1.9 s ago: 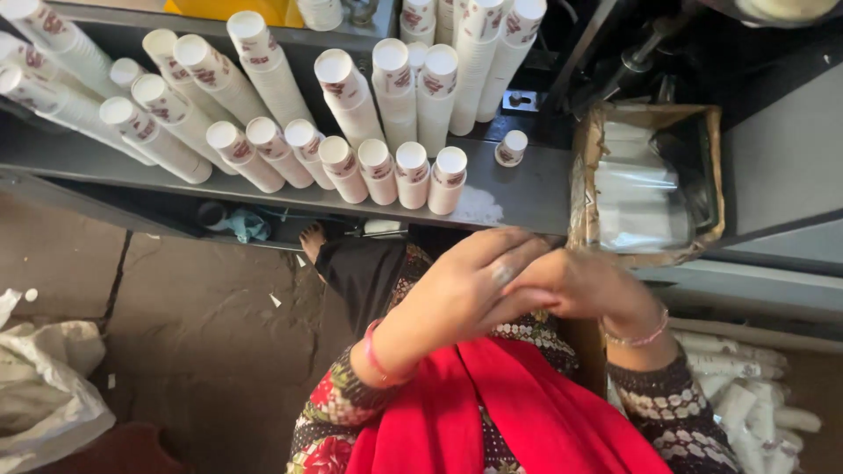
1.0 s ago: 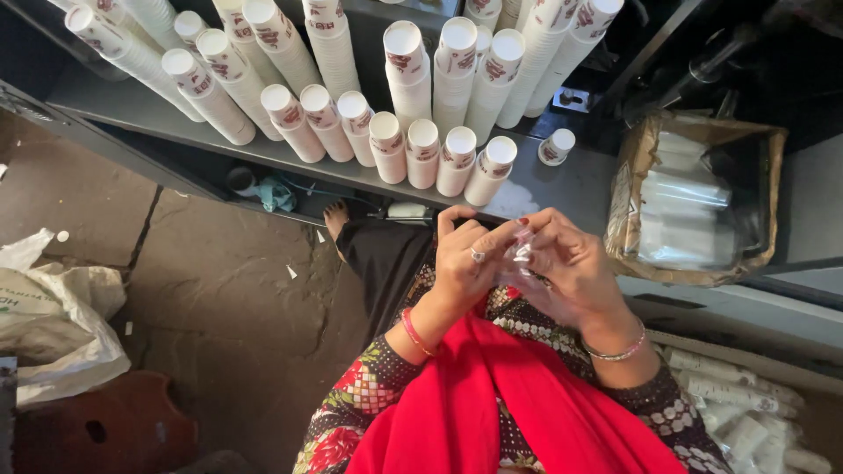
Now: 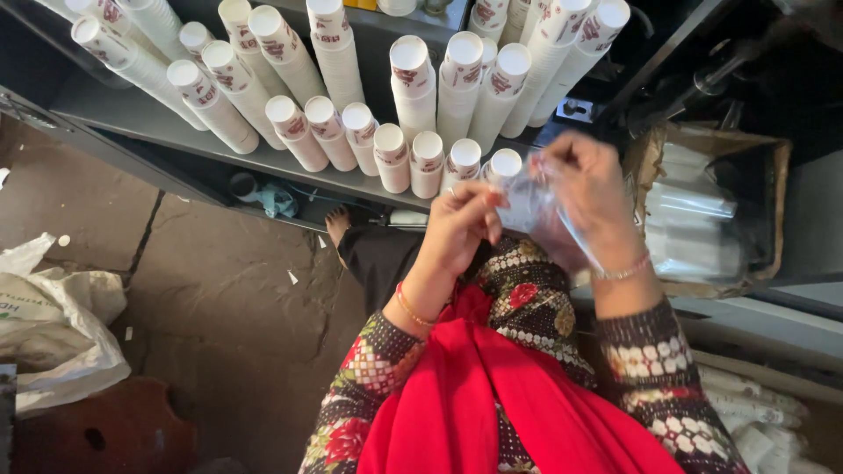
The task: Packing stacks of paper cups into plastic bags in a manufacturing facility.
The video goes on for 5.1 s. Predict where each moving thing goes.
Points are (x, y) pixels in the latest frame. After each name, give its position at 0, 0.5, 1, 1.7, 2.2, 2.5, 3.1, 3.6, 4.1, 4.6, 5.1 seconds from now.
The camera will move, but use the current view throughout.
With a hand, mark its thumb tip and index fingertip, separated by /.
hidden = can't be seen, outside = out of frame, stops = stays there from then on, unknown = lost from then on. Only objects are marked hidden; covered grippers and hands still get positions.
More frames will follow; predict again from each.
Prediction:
clear plastic bag: (533, 211) (489, 255) (528, 288) hidden hidden hidden hidden hidden hidden hidden hidden
short stack of paper cups: (501, 171) (487, 246) (536, 292) hidden hidden hidden hidden hidden hidden hidden hidden
stack of paper cups: hidden hidden hidden hidden hidden hidden (480, 221) (503, 186) (498, 169) (520, 158) (483, 179)
small stack of a few paper cups: (563, 146) (563, 146) (563, 146) (563, 146) (563, 146) (563, 146) (563, 146) hidden hidden hidden (536, 174)
left hand: (491, 200)/(498, 202) (468, 221)/(470, 220) (534, 258)/(542, 248) (487, 218)/(487, 224) (412, 213)/(415, 222) (418, 212)/(423, 217) (413, 184)/(431, 184) (485, 221)/(472, 200) (476, 200)/(474, 216) (482, 199)/(479, 222) (464, 214)/(446, 228)
right hand: (539, 157)/(536, 157) (499, 204)/(499, 200) (575, 217)/(581, 212) outside unknown

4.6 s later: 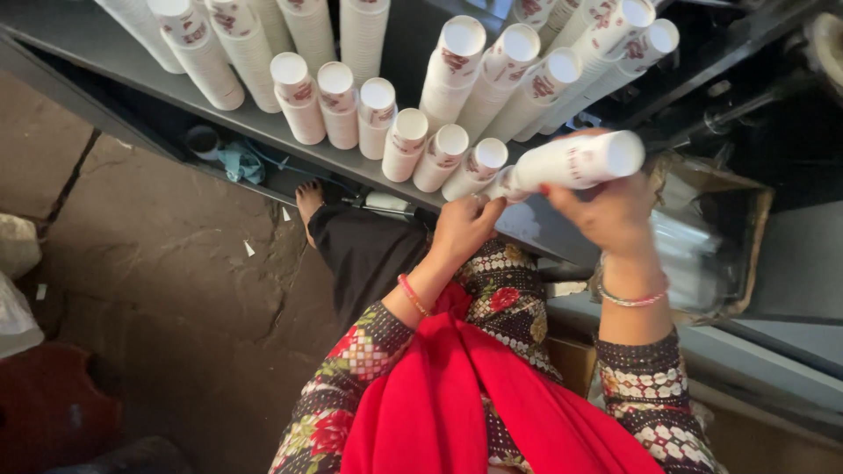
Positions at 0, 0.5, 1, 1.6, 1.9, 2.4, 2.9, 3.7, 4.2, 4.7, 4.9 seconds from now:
short stack of paper cups: (474, 170) (474, 170) (469, 159) (497, 122) stops
stack of paper cups: (560, 165) (503, 178) (506, 177) (538, 128) stops
small stack of a few paper cups: hidden (544, 177) (555, 43) hidden hidden hidden hidden hidden hidden hidden hidden
tall stack of paper cups: (533, 96) (533, 96) (523, 93) (639, 158) (616, 173) (585, 161) (536, 130) (607, 121) hidden hidden hidden
left hand: (503, 200)/(492, 222) (479, 213)/(456, 224) (484, 204)/(462, 212) (538, 217)/(505, 201) (529, 226)/(520, 205) (495, 230)/(472, 224) (460, 190)/(453, 200) (460, 180)/(458, 206) (461, 195)/(456, 216) (494, 198)/(485, 219) (497, 196)/(489, 222)
right hand: (542, 189)/(565, 144) (543, 178)/(586, 149) (546, 67)/(592, 7) (602, 201)/(619, 157) (570, 222)/(581, 178) (540, 201)/(558, 165) (491, 170)/(508, 137) (520, 163)/(532, 137) (486, 215)/(494, 193) (518, 197)/(531, 157) (521, 188)/(542, 153)

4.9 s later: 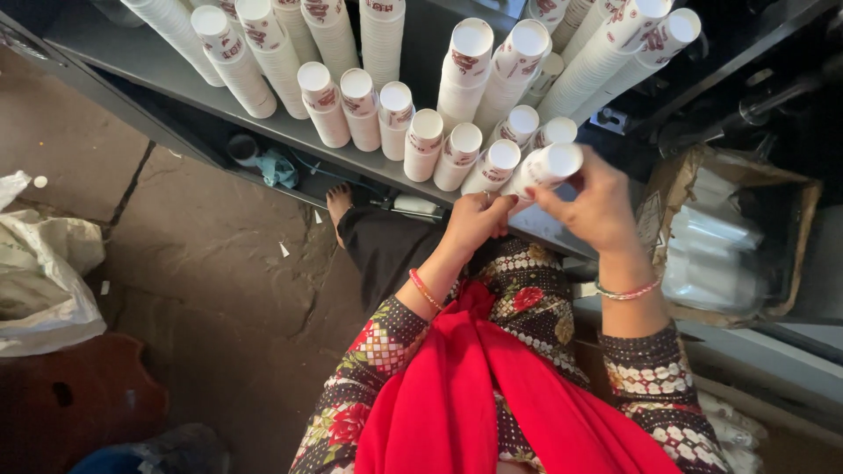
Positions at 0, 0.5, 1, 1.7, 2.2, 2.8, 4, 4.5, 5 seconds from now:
short stack of paper cups: (529, 178) (529, 173) (529, 173) (529, 173) (529, 173) (529, 173) (539, 305) (721, 359) hidden
small stack of a few paper cups: (556, 162) (582, 177) (586, 167) stops
clear plastic bag: hidden hidden (689, 212) (551, 261) (605, 256) (591, 216) (542, 294) (721, 354) hidden
left hand: (513, 198)/(506, 223) (504, 223)/(492, 241) (505, 224)/(494, 243) (517, 216)/(515, 215) (531, 238)/(535, 236) (534, 235)/(535, 229) (559, 282)/(561, 247) (532, 260)/(536, 258) (512, 245)/(516, 247)
right hand: (536, 188)/(556, 154) (582, 193)/(603, 176) (701, 185)/(705, 189) (598, 253)/(584, 250) (566, 264)/(566, 256) (555, 211)/(556, 201) (598, 211)/(604, 210) (714, 327)/(730, 322) (706, 176)/(699, 181)

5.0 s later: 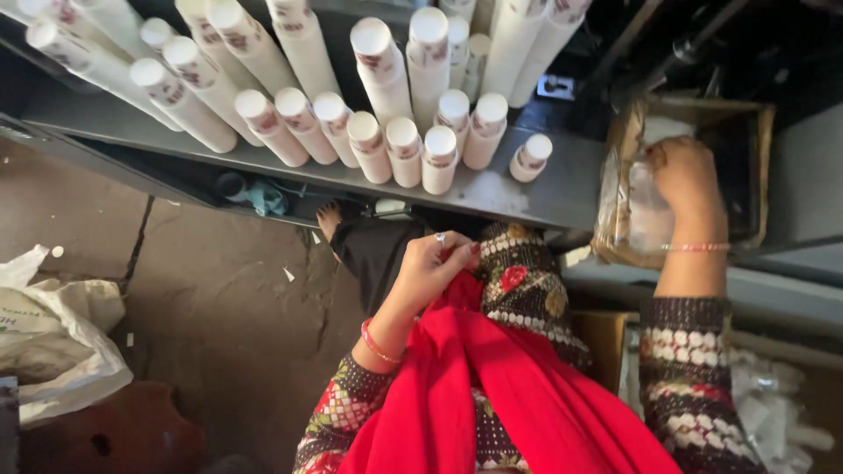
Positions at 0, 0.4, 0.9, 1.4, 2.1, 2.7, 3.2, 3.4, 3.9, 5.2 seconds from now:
stack of paper cups: (485, 132) (485, 132) (485, 132) (465, 179) (467, 171) (467, 171) (473, 269) (498, 291) (551, 292) hidden
clear plastic bag: (652, 198) (611, 189) (499, 265) (495, 293) (486, 266) (495, 167) (473, 276) (496, 286) (551, 288) hidden
left hand: (470, 249)/(476, 250) (482, 228)/(487, 234) (452, 213)/(454, 224) (479, 264)/(476, 263) (473, 249)/(478, 259) (451, 174)/(456, 175) (462, 207)/(463, 201) (481, 218)/(484, 212) (513, 267)/(509, 258) (461, 213)/(463, 222)
right hand: (657, 149)/(652, 155) (643, 171)/(639, 171) (494, 195)/(501, 195) (485, 183)/(491, 164) (490, 251)/(497, 252) (493, 134)/(497, 133) (478, 205)/(481, 203) (488, 234)/(490, 230) (564, 297)/(570, 289) (500, 217)/(497, 215)

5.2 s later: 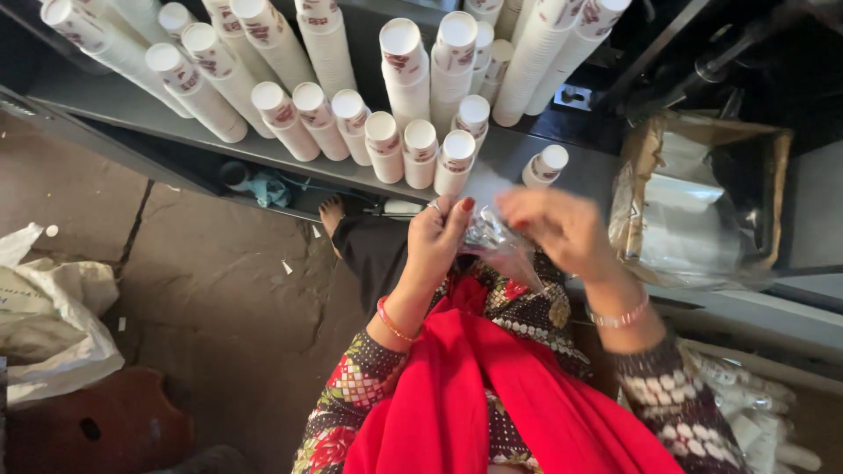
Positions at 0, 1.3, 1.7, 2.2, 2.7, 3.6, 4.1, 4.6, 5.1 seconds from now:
short stack of paper cups: (470, 121) (470, 121) (470, 121) (484, 227) (506, 292) hidden hidden hidden hidden
clear plastic bag: (498, 241) (513, 294) (522, 234) (489, 222) (503, 291) hidden hidden hidden hidden
stack of paper cups: hidden hidden hidden hidden hidden hidden hidden outside (510, 167)
left hand: (477, 210)/(478, 219) (481, 254)/(482, 269) (495, 232)/(496, 228) (457, 214)/(460, 215) (502, 221)/(511, 214) (500, 226)/(497, 229) (447, 208)/(449, 213) (439, 171)/(457, 185) (473, 225)/(453, 197)
right hand: (520, 217)/(516, 214) (503, 256)/(503, 258) (518, 195)/(515, 197) (488, 200)/(490, 195) (520, 233)/(519, 228) outside unknown

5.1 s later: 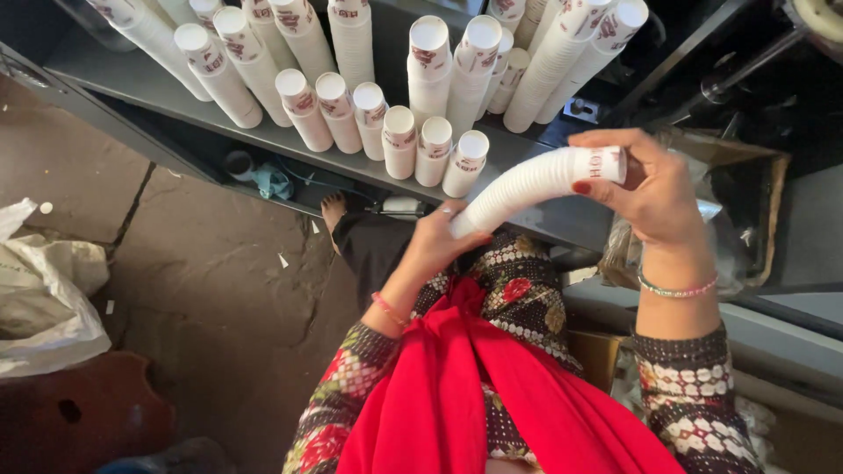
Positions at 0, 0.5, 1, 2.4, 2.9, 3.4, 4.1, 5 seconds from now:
stack of paper cups: (529, 180) (489, 174) (480, 167) (490, 144) stops
tall stack of paper cups: (472, 71) (472, 71) (472, 71) (580, 96) (544, 80) (578, 160) (541, 146) (617, 122)
left hand: (487, 235)/(468, 206) (478, 209)/(468, 213) (490, 196)/(488, 213) (495, 214)/(495, 213) (500, 209)/(500, 210) (533, 224)/(513, 194) (476, 204)/(470, 208) (486, 206)/(479, 232)
right hand: (580, 186)/(581, 148) (506, 189)/(518, 146) (505, 192)/(521, 147) (564, 132)/(595, 60) (522, 111)/(559, 46) (556, 206)/(541, 157) (505, 177)/(522, 141) (545, 157)/(557, 141)

